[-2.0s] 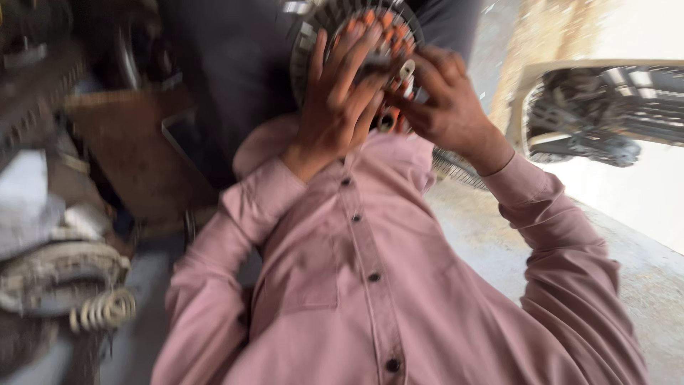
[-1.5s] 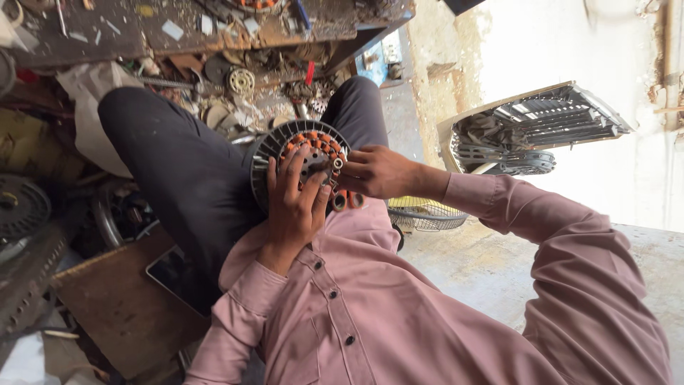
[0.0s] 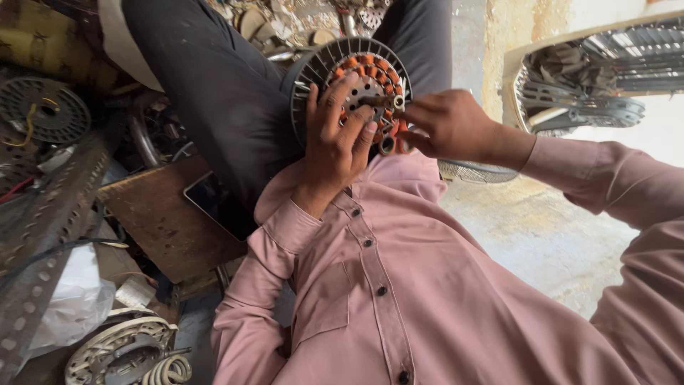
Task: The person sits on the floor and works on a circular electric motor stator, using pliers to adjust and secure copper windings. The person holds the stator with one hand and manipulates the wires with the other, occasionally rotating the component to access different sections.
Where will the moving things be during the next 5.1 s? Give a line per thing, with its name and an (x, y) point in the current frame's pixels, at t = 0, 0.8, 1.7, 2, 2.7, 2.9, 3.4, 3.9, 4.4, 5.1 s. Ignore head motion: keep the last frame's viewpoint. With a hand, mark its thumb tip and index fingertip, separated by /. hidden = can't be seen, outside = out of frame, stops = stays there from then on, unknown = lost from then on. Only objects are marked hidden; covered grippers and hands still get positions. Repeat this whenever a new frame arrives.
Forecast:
copper-wound stator with grey core: (364, 96) (365, 97) (362, 98) (361, 98) (373, 98) (371, 80) outside outside outside hidden
copper-wound stator with brass-coloured core: hidden hidden hidden hidden hidden hidden hidden hidden outside (358, 107)
left hand: (372, 122)/(370, 109) (371, 121)/(370, 111) (371, 120)/(367, 108) (369, 120)/(367, 106) (390, 102)/(386, 85) (357, 51)/(359, 50) outside unknown
right hand: (403, 134)/(408, 122) (404, 134)/(406, 126) (401, 128)/(407, 136) (405, 134)/(409, 125) (402, 114)/(404, 136) (450, 89)/(437, 104) (483, 92)/(463, 102) (489, 80)/(469, 88) (494, 75)/(473, 81) (447, 94)/(437, 95)

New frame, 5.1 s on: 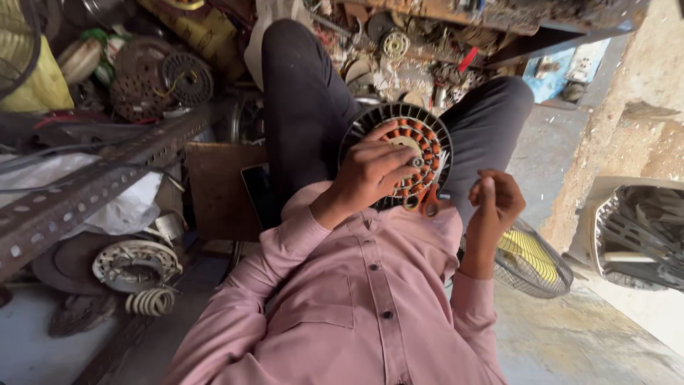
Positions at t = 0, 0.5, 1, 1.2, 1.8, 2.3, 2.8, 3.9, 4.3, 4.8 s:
copper-wound stator with brass-coloured core: (406, 156) (404, 153) (404, 153) (404, 153) (413, 148) (418, 143) (416, 145) (411, 144) (417, 146) (414, 150)
small white insulation strip: hidden (350, 125) (365, 137) (405, 205) hidden hidden hidden hidden hidden (363, 124)
left hand: (416, 166)/(415, 149) (347, 125)/(343, 113) (361, 138)/(360, 141) (402, 199)/(397, 196) (417, 185)/(416, 183) (416, 183)/(414, 175) (429, 180)/(429, 177) (428, 178)/(425, 177) (414, 185)/(413, 177) (359, 132)/(358, 126)
right hand: (487, 176)/(479, 174) (463, 168)/(460, 166) (449, 190)/(450, 184) (406, 210)/(409, 200) (476, 188)/(484, 183) (470, 183)/(474, 180) (454, 185)/(458, 183) (435, 183)/(439, 181) (427, 183)/(431, 181) (423, 188)/(425, 185)

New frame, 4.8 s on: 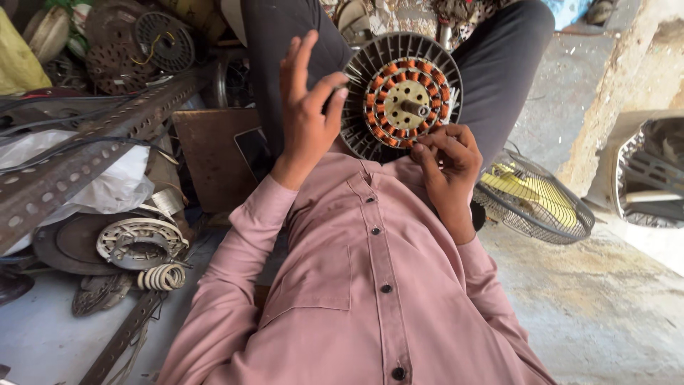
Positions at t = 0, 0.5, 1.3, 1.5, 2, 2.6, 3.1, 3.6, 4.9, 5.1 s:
copper-wound stator with brass-coloured core: (406, 104) (407, 106) (412, 108) (422, 111) (417, 117) (423, 113) (421, 105) (407, 106) (427, 114) (427, 114)
small white insulation strip: (347, 79) (355, 72) (354, 76) (354, 77) (354, 79) (356, 107) (405, 147) hidden (396, 154) (393, 155)
left hand: (344, 89)/(342, 81) (353, 75)/(350, 75) (353, 78)/(353, 69) (349, 83)/(350, 72) (354, 82)/(348, 77) (351, 99)/(355, 95) (407, 151)/(403, 146) (417, 132)/(419, 126) (399, 158)/(397, 158) (392, 153)/(391, 156)
right hand: (419, 146)/(420, 142) (425, 148)/(432, 139) (430, 155)/(436, 150) (432, 153)/(438, 145) (442, 153)/(447, 147) (430, 166)/(437, 155) (424, 168)/(426, 158) (458, 145)/(457, 130) (438, 161)/(457, 141) (436, 167)/(455, 144)

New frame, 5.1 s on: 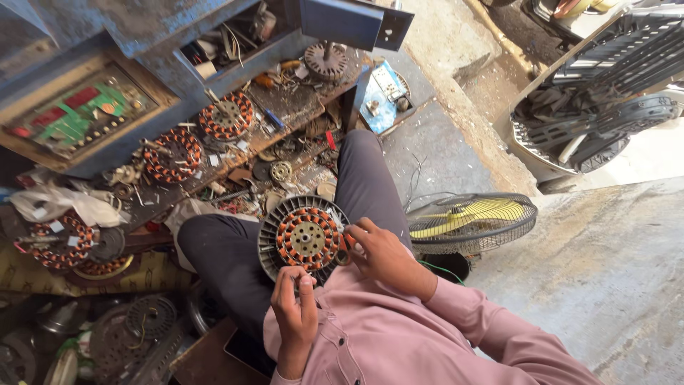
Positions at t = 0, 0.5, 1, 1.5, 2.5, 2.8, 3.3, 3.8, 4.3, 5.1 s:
orange-handled scissors: (345, 237) (346, 249) (342, 251) (350, 245) (334, 272) (336, 258) (338, 248) (340, 248) (340, 249) (333, 213)
small white insulation strip: (307, 276) hidden hidden hidden (302, 250) (303, 244) (305, 234) (308, 235) (306, 234) (290, 261)
left hand: (304, 276)/(307, 277) (299, 268)/(300, 266) (313, 254)/(314, 256) (291, 256)/(294, 256) (301, 253)/(305, 258) (303, 245)/(308, 248) (304, 240)/(311, 240) (306, 240)/(314, 240) (305, 240)/(312, 238) (292, 266)/(294, 266)
right hand: (351, 257)/(347, 235) (345, 265)/(342, 233) (345, 267)/(343, 231) (355, 261)/(348, 246) (342, 287)/(332, 273) (340, 277)/(338, 263) (340, 268)/(337, 250) (347, 265)/(342, 248) (345, 267)/(354, 251) (341, 223)/(346, 216)

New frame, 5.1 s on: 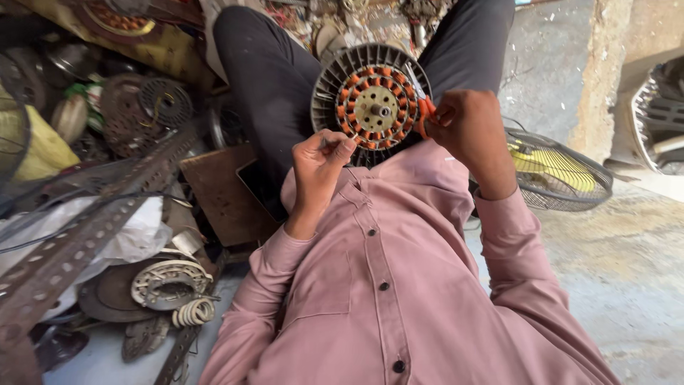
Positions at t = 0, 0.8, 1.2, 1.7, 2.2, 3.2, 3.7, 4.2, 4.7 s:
copper-wound stator with brass-coloured core: (376, 108) (376, 108) (373, 100) (372, 100) (368, 97) (369, 108) (368, 119) stops
left hand: (353, 144)/(353, 145) (389, 138)/(384, 135) (391, 120)/(389, 114) (389, 122)/(388, 116) (387, 121)/(383, 119) (382, 138)/(381, 125) (381, 145)/(382, 136) (382, 147)/(380, 140) (381, 147)/(378, 141)
right hand: (427, 123)/(438, 118) (412, 138)/(412, 134) (421, 119)/(426, 116) (412, 116)/(412, 115) (400, 117)/(401, 113) (390, 132)/(390, 123) (388, 140)/(388, 134) stops

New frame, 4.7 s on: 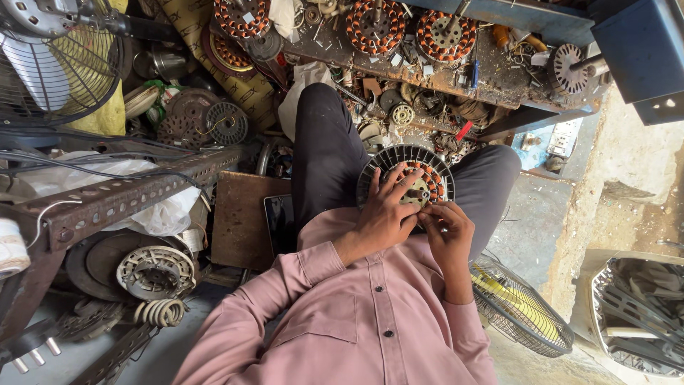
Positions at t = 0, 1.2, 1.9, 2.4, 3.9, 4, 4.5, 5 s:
copper-wound stator with brass-coloured core: (414, 190) (416, 186) (417, 184) (418, 185) (428, 186) stops
left hand: (416, 218)/(415, 212) (424, 228)/(426, 218) (420, 210)/(423, 201) (424, 211)/(424, 203) (433, 201)/(429, 201) (435, 202)/(432, 201) (430, 217)/(428, 209) (426, 211)/(421, 210)
right hand: (421, 213)/(424, 209) (439, 215)/(439, 209) (428, 210)/(433, 204) (429, 210)/(434, 204) (440, 218)/(441, 214) (438, 220)/(439, 214) (442, 208)/(440, 200) (442, 206)/(441, 203)

